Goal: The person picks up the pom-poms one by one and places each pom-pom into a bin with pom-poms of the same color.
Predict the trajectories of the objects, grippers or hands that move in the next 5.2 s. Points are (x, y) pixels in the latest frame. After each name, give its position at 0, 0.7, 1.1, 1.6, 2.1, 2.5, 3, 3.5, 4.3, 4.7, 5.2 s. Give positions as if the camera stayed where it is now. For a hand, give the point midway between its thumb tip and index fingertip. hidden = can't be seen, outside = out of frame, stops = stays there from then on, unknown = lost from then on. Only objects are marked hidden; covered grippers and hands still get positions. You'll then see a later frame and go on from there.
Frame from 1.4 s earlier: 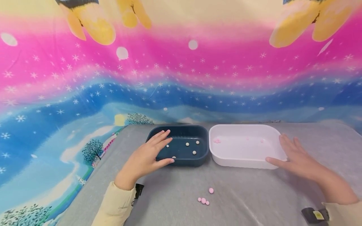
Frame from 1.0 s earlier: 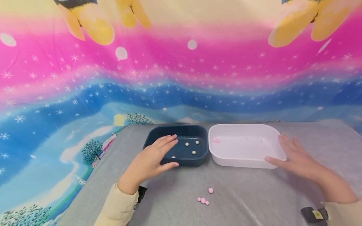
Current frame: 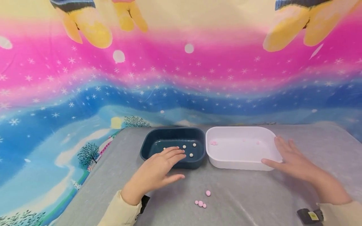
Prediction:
small pink pom-pom: (196, 202) (196, 202) (196, 202) (196, 202) (196, 202) (195, 201) (195, 201) (195, 200) (194, 197) (196, 193) (198, 188)
left hand: (187, 167) (194, 183) (194, 191) (198, 201) (199, 207) (198, 205) (197, 204) (196, 202) (195, 199) (197, 195) (199, 190)

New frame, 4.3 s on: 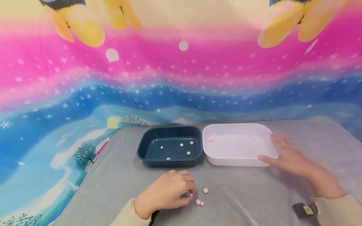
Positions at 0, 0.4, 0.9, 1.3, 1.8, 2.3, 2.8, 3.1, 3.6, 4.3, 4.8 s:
small pink pom-pom: (191, 195) (193, 191) (196, 187) (199, 181) (203, 169) (204, 160) (207, 151) (210, 148) (210, 144) hidden hidden
left hand: (192, 197) (195, 193) (197, 188) (200, 183) (205, 171) (207, 162) (210, 152) (212, 149) (214, 145) (215, 144) (208, 144)

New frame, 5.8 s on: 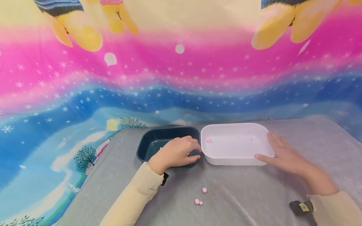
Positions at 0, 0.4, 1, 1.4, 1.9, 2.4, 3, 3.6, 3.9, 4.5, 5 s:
left hand: (202, 156) (203, 162) (203, 169) (204, 175) (206, 185) (206, 190) (205, 193) (206, 190) (207, 191) (206, 190) (205, 187)

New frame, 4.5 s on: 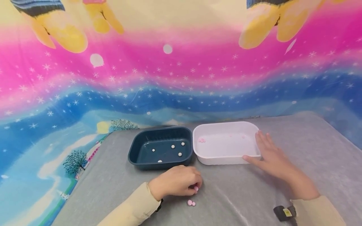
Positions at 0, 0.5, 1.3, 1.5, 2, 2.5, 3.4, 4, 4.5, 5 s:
large pink pom-pom: (196, 188) (194, 185) (195, 177) (197, 175) (200, 171) (204, 163) (208, 150) (205, 145) (207, 147) (209, 149)
left hand: (198, 190) (197, 187) (197, 180) (199, 178) (203, 173) (207, 166) (211, 152) (209, 147) (207, 146) (203, 148)

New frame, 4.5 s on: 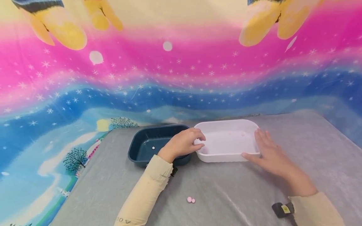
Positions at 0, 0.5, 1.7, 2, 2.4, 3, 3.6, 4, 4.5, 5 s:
left hand: (207, 144) (203, 146) (197, 154) (196, 157) (195, 161) (192, 172) (189, 185) (191, 195) (193, 202) (193, 203)

